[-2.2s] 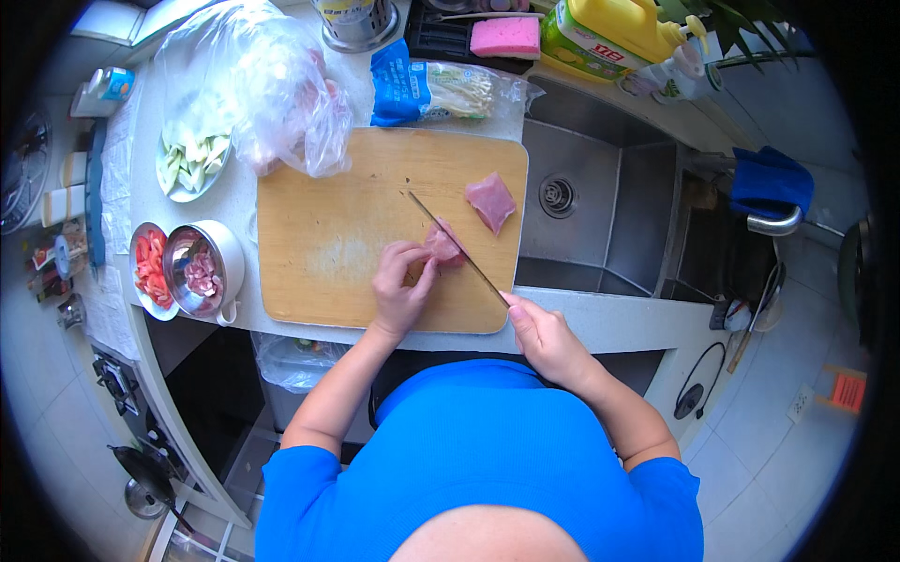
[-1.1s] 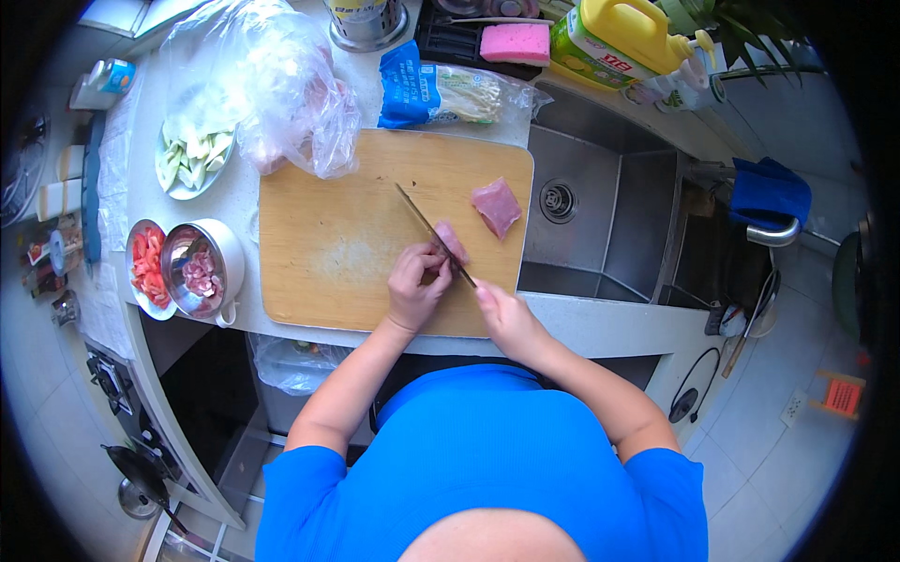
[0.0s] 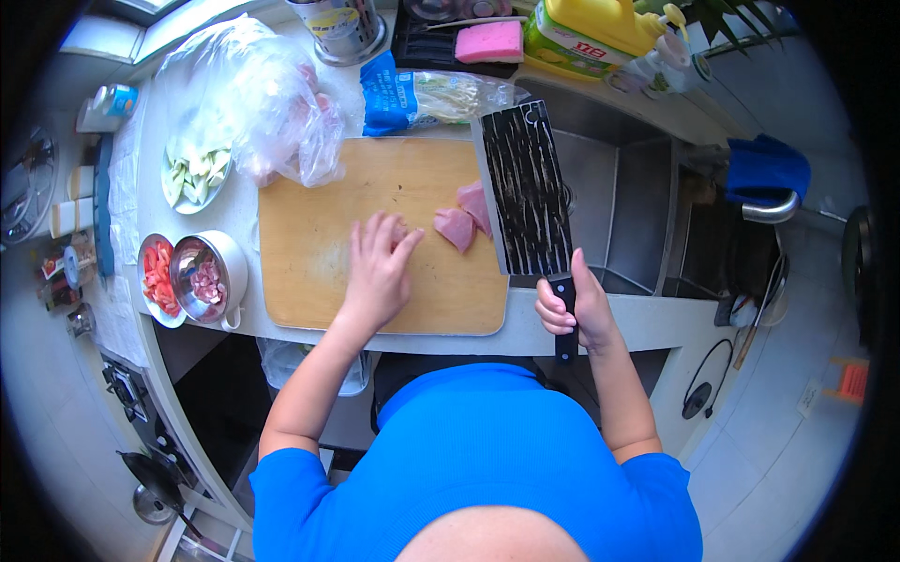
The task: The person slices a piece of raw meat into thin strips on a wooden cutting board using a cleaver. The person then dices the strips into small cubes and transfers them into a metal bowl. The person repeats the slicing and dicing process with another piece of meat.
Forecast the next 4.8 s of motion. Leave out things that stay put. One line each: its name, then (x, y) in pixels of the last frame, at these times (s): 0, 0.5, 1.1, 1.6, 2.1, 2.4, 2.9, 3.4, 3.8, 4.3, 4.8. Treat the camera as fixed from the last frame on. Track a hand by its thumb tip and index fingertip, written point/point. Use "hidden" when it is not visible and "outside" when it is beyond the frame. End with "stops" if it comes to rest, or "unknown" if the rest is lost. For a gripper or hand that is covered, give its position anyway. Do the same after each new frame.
cleaver with black handle: (529, 204) (490, 245) (553, 227) (475, 243) (479, 237) (457, 260) (461, 265) (449, 242) (421, 248) (463, 270) (458, 240)
piece of raw pink meat: (454, 228) (454, 228) (473, 244) (454, 247) (445, 250) hidden hidden hidden hidden hidden (439, 250)
left hand: (403, 263)/(419, 236) (411, 264)/(420, 237) (458, 242)/(474, 224) (435, 283)/(447, 263) (433, 278)/(445, 259) (435, 278)/(445, 255) (439, 273)/(449, 243) (434, 277)/(439, 258) stops
right hand: (566, 249)/(560, 303) (514, 313)/(517, 285) (548, 303)/(543, 294) (512, 318)/(511, 287) (514, 300)/(517, 273) (501, 320)/(506, 286) (504, 308)/(513, 277) (499, 292)/(500, 269) (467, 289)/(473, 263) (511, 313)/(514, 288) (498, 288)/(499, 271)

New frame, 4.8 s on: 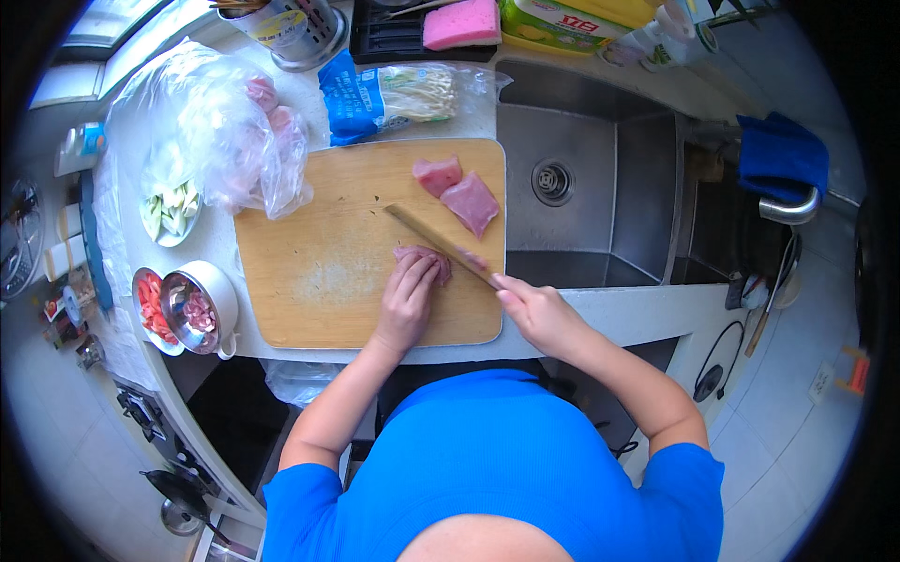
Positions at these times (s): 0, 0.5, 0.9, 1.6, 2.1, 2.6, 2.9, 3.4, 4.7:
cleaver with black handle: (447, 249) (401, 259) (452, 249) (455, 290) (435, 273) (453, 264) (437, 275) (445, 278) (411, 241)
right hand: (492, 299)/(493, 277) (458, 299)/(460, 274) (511, 303)/(506, 280) (504, 342)/(511, 312) (479, 320)/(491, 284) (508, 320)/(510, 291) (482, 317)/(489, 283) (502, 322)/(506, 291) (465, 292)/(464, 266)

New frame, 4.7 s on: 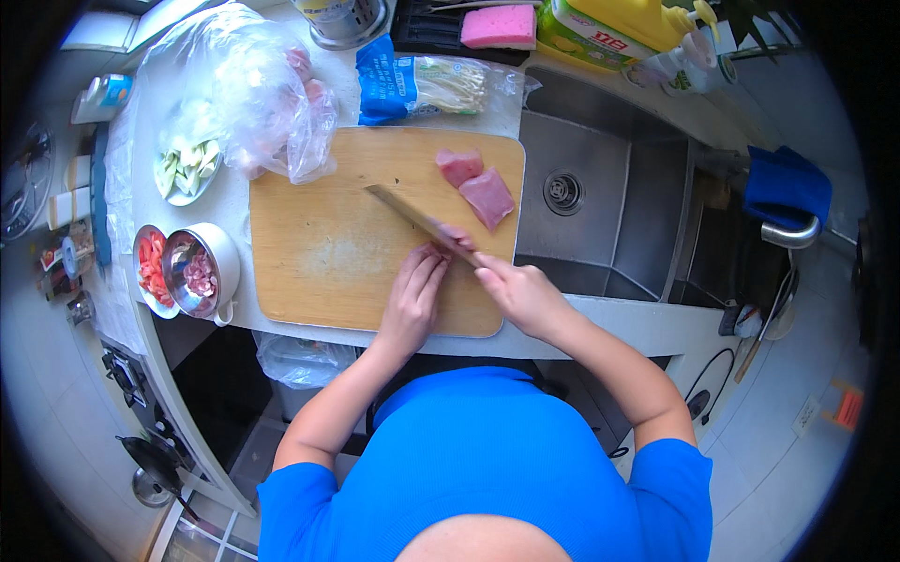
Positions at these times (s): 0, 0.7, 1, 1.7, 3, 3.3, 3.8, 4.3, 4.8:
cleaver with black handle: (426, 226) (438, 229) (450, 279) (450, 282) (410, 245) (442, 286) (420, 239) (384, 273) (470, 224)
piece of raw pink meat: (437, 254) (436, 258) (437, 254) (438, 257) hidden (430, 261) (430, 269) (419, 262) (438, 275)
right hand: (473, 283)/(474, 258) (476, 281)/(476, 258) (506, 328)/(508, 301) (502, 327)/(505, 296) (460, 293)/(464, 267) (497, 327)/(500, 295) (472, 290)/(473, 263) (446, 302)/(452, 274) (525, 277)/(508, 270)

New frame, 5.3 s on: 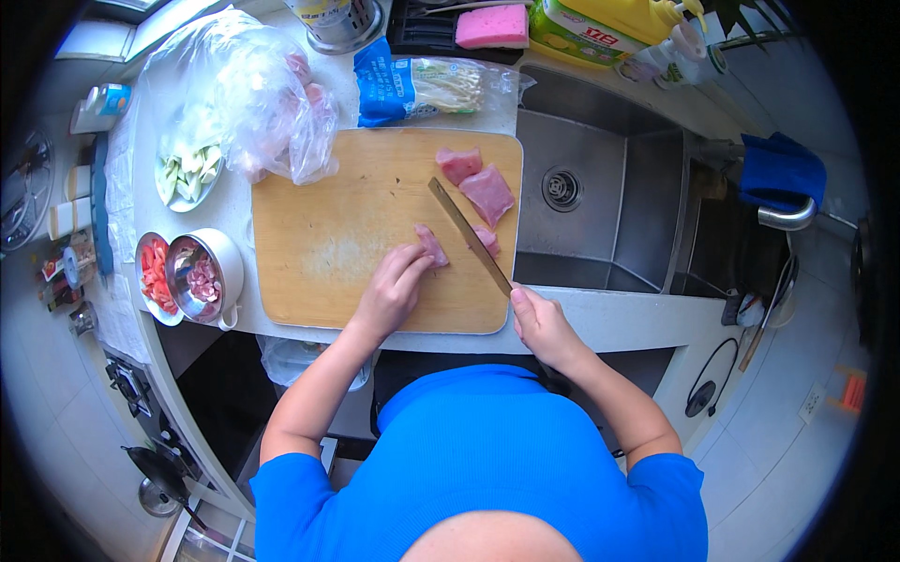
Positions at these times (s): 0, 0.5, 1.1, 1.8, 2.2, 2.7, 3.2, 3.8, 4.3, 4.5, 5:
cleaver with black handle: (470, 236) (443, 264) (410, 226) (447, 265) (458, 286) (448, 238) (400, 257) (462, 283) (455, 240) (450, 276) (411, 245)
piece of raw pink meat: (432, 247) (431, 248) (431, 250) hidden hidden (448, 267) hidden hidden (441, 262) (436, 254) hidden
left hand: (416, 275)/(429, 254) (414, 265)/(426, 245) (412, 269)/(421, 248) (444, 291)/(447, 275) (442, 288)/(445, 265) (444, 281)/(446, 270) (446, 280)/(446, 261) (446, 288)/(448, 271) (442, 279)/(443, 268) stops
right hand: (508, 295)/(501, 286) (485, 324)/(491, 299) (457, 284)/(460, 264) (499, 324)/(500, 299) (503, 335)/(514, 304) (499, 292)/(497, 271) (460, 296)/(464, 270) (516, 317)/(516, 288) (515, 289)/(509, 272) (513, 320)/(510, 292) (465, 286)/(463, 260)

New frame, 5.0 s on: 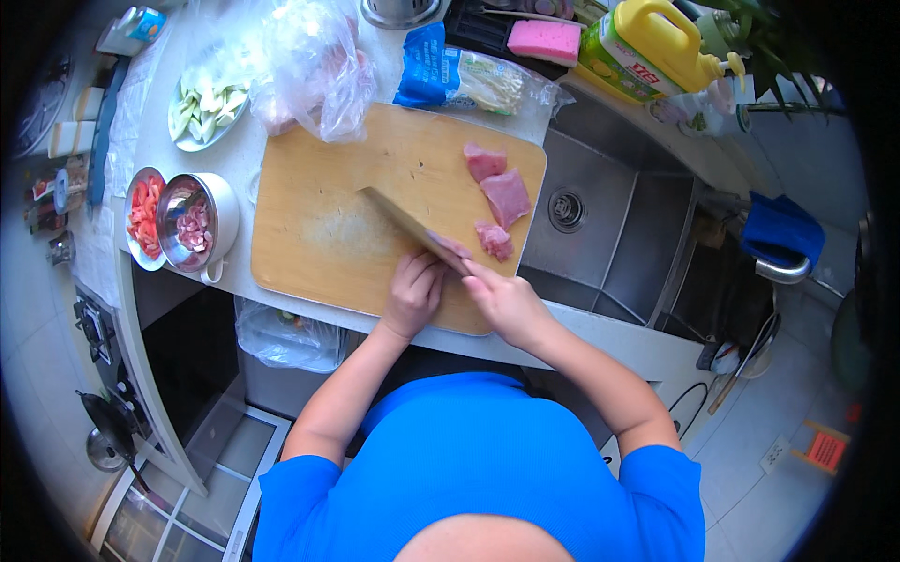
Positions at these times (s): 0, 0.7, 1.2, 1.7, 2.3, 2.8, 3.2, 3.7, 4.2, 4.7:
cleaver with black handle: (419, 233) (414, 238) (451, 276) (450, 239) (400, 245) (451, 283) (417, 243) (454, 274) (453, 279) (409, 234)
right hand: (467, 284)/(468, 258) (467, 289)/(470, 265) (501, 331)/(503, 307) (489, 294)/(487, 277) (450, 299)/(456, 271) (501, 334)/(503, 309) (467, 291)/(465, 270) (497, 328)/(493, 316) (493, 335)/(492, 316) (453, 284)/(452, 268)

